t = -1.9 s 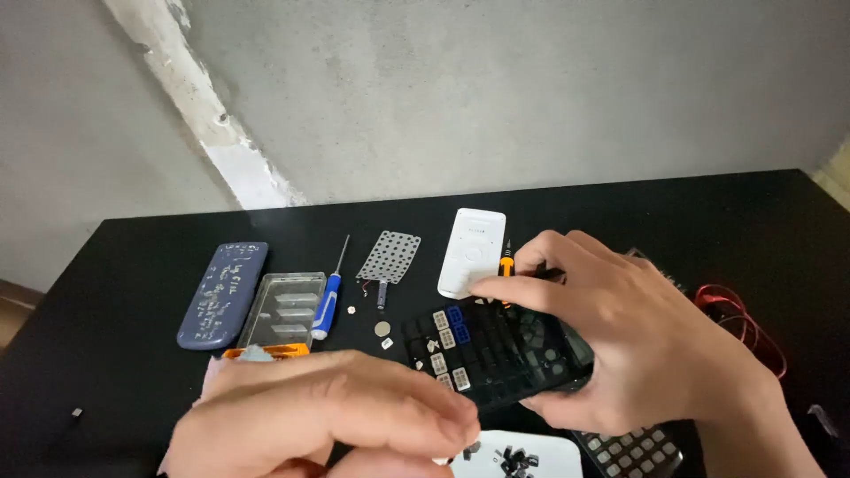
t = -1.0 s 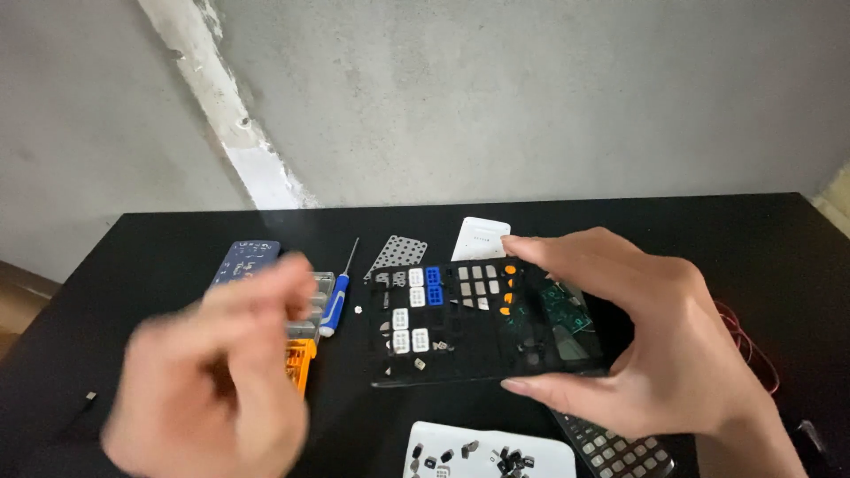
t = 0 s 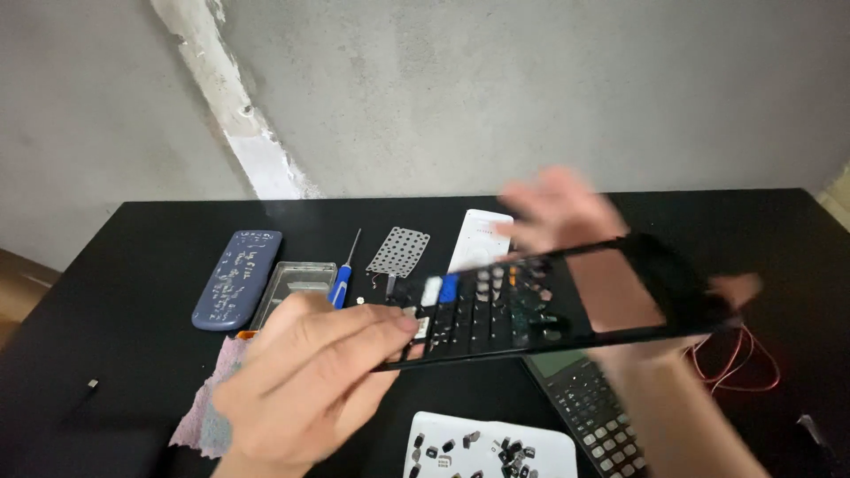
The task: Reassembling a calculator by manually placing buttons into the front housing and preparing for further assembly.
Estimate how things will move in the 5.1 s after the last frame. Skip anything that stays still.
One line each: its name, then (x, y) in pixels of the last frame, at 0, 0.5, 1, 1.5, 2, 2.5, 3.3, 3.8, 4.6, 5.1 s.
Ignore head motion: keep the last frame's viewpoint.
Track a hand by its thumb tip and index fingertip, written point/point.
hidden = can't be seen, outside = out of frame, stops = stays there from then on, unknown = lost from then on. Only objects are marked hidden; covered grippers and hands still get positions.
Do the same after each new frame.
black calculator front housing: (545, 303) (563, 266) (563, 260) (551, 231) (526, 231) (522, 260) (548, 243) (520, 214) (512, 209) (519, 201)
small white calculator button: hidden hidden hidden hidden hidden (343, 283) hidden hidden (400, 385) (461, 378)
left hand: (413, 344)/(410, 325) (428, 342)/(425, 327) (311, 285)/(346, 243) (349, 276)/(346, 249) (426, 344)/(442, 285) (374, 296)/(353, 272) (384, 365)/(382, 366) (402, 357)/(406, 362) (389, 385)/(412, 396) (446, 463)/(462, 471)
right hand: (744, 283)/(555, 179) (517, 327)/(497, 309) (514, 309)/(534, 341) (521, 297)/(575, 325) (509, 297)/(571, 329) (500, 314)/(555, 343) (520, 295)/(518, 320) (494, 256)/(482, 257) (505, 266)/(496, 285) (509, 261)/(532, 293)

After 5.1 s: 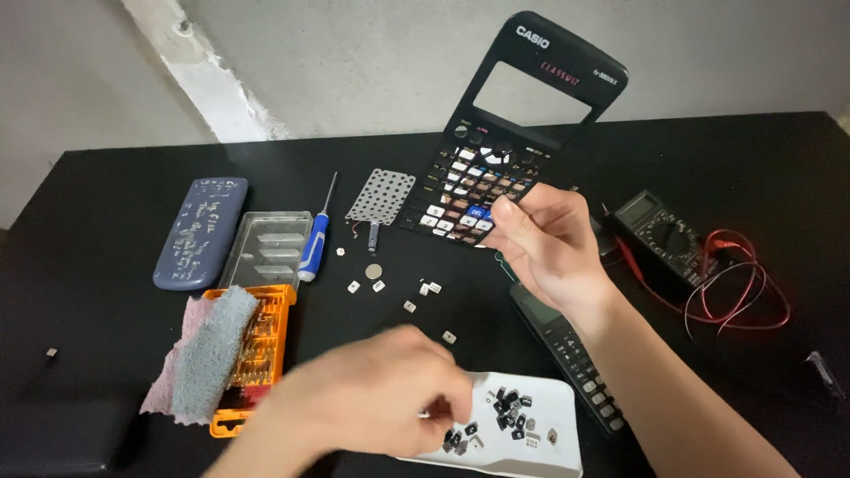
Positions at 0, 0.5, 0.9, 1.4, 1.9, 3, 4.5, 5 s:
black calculator front housing: (511, 137) (502, 145) (506, 144) (503, 143) (501, 145) (438, 245) (425, 330) (430, 324)
small white calculator button: (533, 441) (533, 441) (533, 441) (517, 428) (491, 409) hidden hidden hidden
left hand: (434, 422)/(451, 429) (427, 447)/(429, 409) (448, 395)/(464, 407) (529, 475)/(521, 460) (491, 422)/(516, 388) (360, 308)/(374, 277) (378, 283)/(380, 283) (374, 282)/(383, 275)
right hand: (500, 208)/(526, 242) (496, 212)/(480, 227) (496, 213)/(536, 245) (493, 214)/(478, 228) (494, 215)/(503, 249) (444, 288)/(503, 304) (466, 300)/(461, 237) (506, 298)/(472, 192)

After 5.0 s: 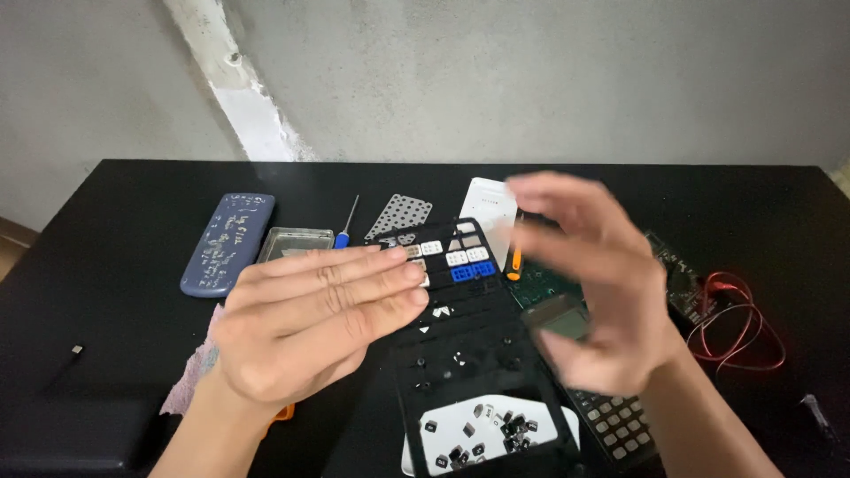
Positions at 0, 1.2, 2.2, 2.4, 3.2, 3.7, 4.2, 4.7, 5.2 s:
black calculator front housing: (465, 345) (489, 296) (483, 313) (482, 317) (481, 321) (523, 274) (510, 246) (526, 232) (541, 230)
small white calculator button: hidden (451, 264) (436, 282) (436, 287) (433, 294) hidden hidden hidden hidden
small white calculator button: hidden (393, 303) (419, 288) (416, 291) (412, 299) (338, 264) (345, 273) (354, 283) (364, 294)
left hand: (415, 304)/(423, 298) (389, 307)/(399, 308) (387, 290)/(422, 289) (389, 300)/(417, 291) (406, 305)/(410, 295) (355, 272)/(318, 277) (353, 226)/(366, 222) (356, 244)/(359, 232) (374, 308)/(373, 271)
right hand: (531, 326)/(506, 228) (501, 264)/(528, 307) (486, 279)/(520, 313) (485, 280)/(522, 315) (484, 288)/(517, 317) (517, 238)/(569, 277) (504, 221)/(561, 269) (538, 269)/(517, 205) (542, 234)/(531, 216)

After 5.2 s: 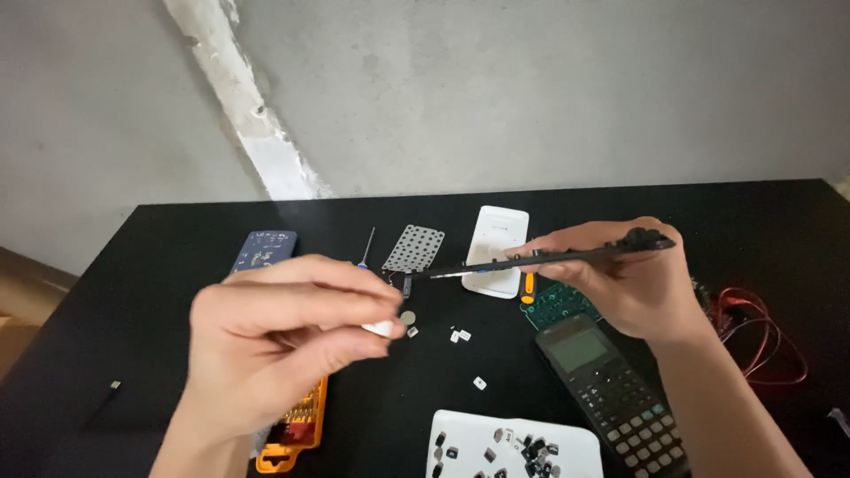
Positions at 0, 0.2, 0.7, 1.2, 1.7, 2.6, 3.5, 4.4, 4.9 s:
black calculator front housing: (545, 260) (544, 265) (509, 300) (506, 309) (520, 329) (514, 317) (521, 318) (520, 313) (515, 315)
small white calculator button: (380, 328) (414, 354) (433, 322) (446, 301) (454, 286) (464, 277) stops
left hand: (390, 343)/(388, 309) (412, 361)/(423, 344) (403, 315)/(421, 313) (400, 334)/(401, 296) (368, 298)/(385, 279) (427, 345)/(437, 346) (380, 324)/(394, 321) (448, 354)/(473, 331) (452, 344)/(467, 326)
right hand: (545, 265)/(534, 247) (545, 271)/(527, 251) (502, 294)/(491, 291) (519, 303)/(488, 291) (531, 312)/(518, 310) (537, 317)/(521, 309) (548, 310)/(526, 309) (537, 309)/(523, 304) (540, 304)/(517, 304)

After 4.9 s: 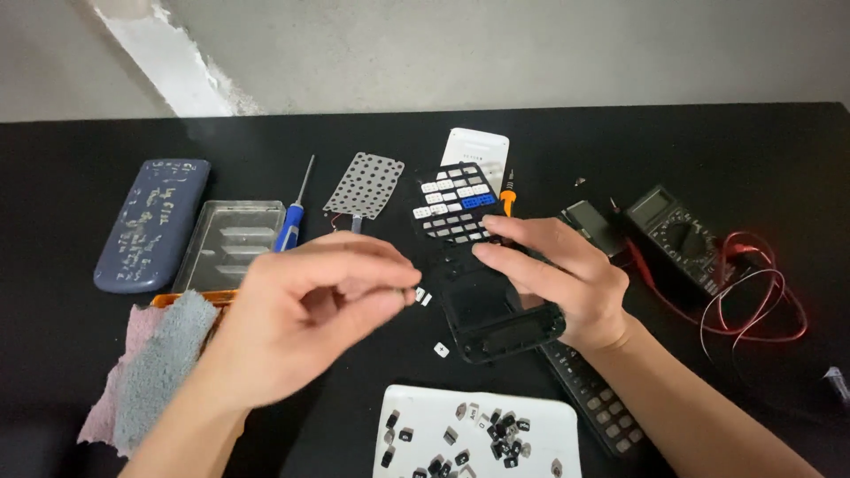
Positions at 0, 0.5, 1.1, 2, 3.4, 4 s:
black calculator front housing: (481, 262) (485, 259) (483, 261) (430, 342) (487, 263) (517, 232)
small white calculator button: (421, 212) (424, 211) (422, 213) (357, 300) (422, 215) (456, 178)
small white calculator button: (418, 293) (418, 293) (396, 361) (362, 266) hidden hidden
left hand: (399, 303)/(418, 281) (405, 312)/(425, 284) (392, 387)/(403, 346) (361, 282)/(367, 271) (355, 304)/(359, 276) (393, 301)/(408, 264)
right hand: (511, 248)/(484, 249) (507, 247)/(486, 248) (505, 259)/(484, 249) (449, 341)/(429, 326) (499, 261)/(495, 246) (538, 218)/(529, 216)

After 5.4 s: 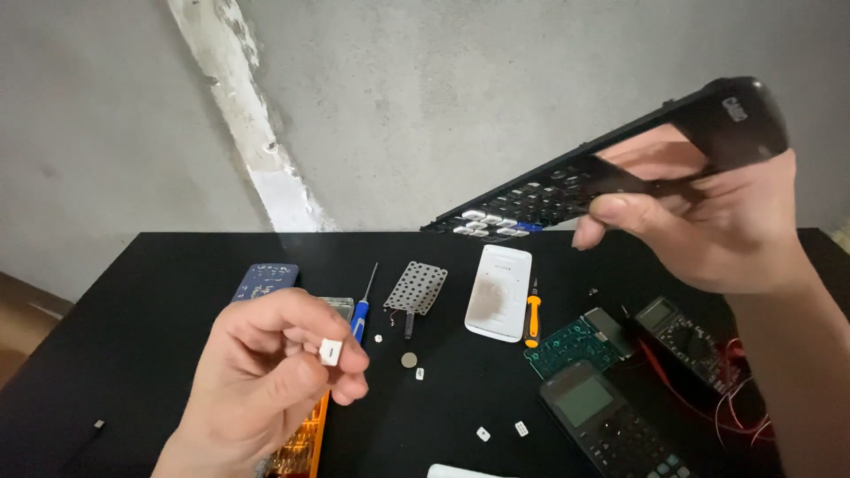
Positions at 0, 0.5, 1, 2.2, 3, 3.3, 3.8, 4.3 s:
black calculator front housing: (604, 179) (635, 207) (586, 292) (580, 294) (537, 356) (524, 361) (516, 356) (529, 336)
small white calculator button: (483, 433) (483, 433) (483, 433) (507, 422) (409, 331) (427, 360) (434, 361) hidden
small white calculator button: (329, 352) (351, 409) (438, 391) hidden (456, 380) stops
left hand: (321, 359)/(345, 333) (333, 427)/(370, 395) (433, 398)/(451, 394) (507, 416)/(519, 404) (399, 331)/(422, 324) (417, 358)/(418, 358) (426, 359)/(432, 357) (388, 318)/(436, 340)
right hand: (594, 203)/(590, 164) (617, 223)/(602, 247) (588, 307)/(584, 301) (575, 300)/(567, 300) (534, 348)/(527, 341) (529, 357)/(514, 342) (515, 355)/(505, 342) (531, 340)/(520, 330)

